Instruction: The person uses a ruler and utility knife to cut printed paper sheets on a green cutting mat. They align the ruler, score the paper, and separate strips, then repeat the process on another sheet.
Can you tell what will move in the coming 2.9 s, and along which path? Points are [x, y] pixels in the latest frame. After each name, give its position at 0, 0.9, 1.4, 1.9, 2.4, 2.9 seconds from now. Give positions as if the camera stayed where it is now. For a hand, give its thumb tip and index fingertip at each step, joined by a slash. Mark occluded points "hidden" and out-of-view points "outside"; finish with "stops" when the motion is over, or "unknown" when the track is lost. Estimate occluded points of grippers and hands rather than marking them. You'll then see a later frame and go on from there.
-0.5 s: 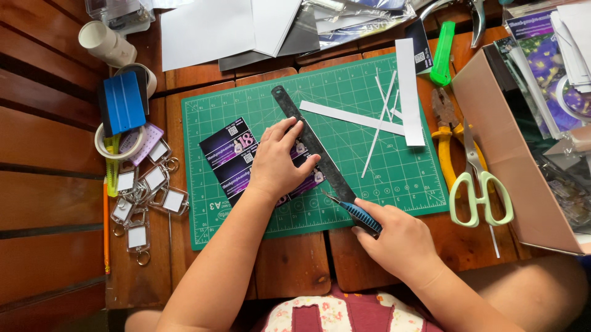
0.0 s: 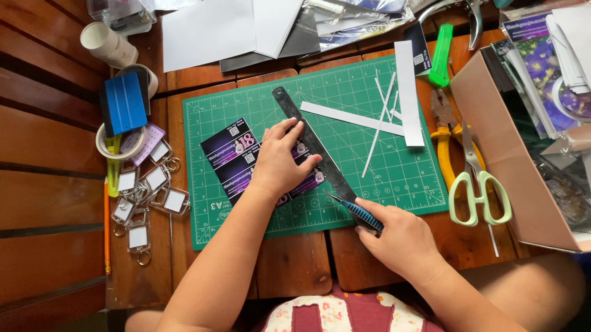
blue and black utility knife: [362, 215] [336, 147] [324, 148] stops
right hand: [361, 229]/[357, 201] [336, 164]/[334, 129] [326, 161]/[321, 131] stops

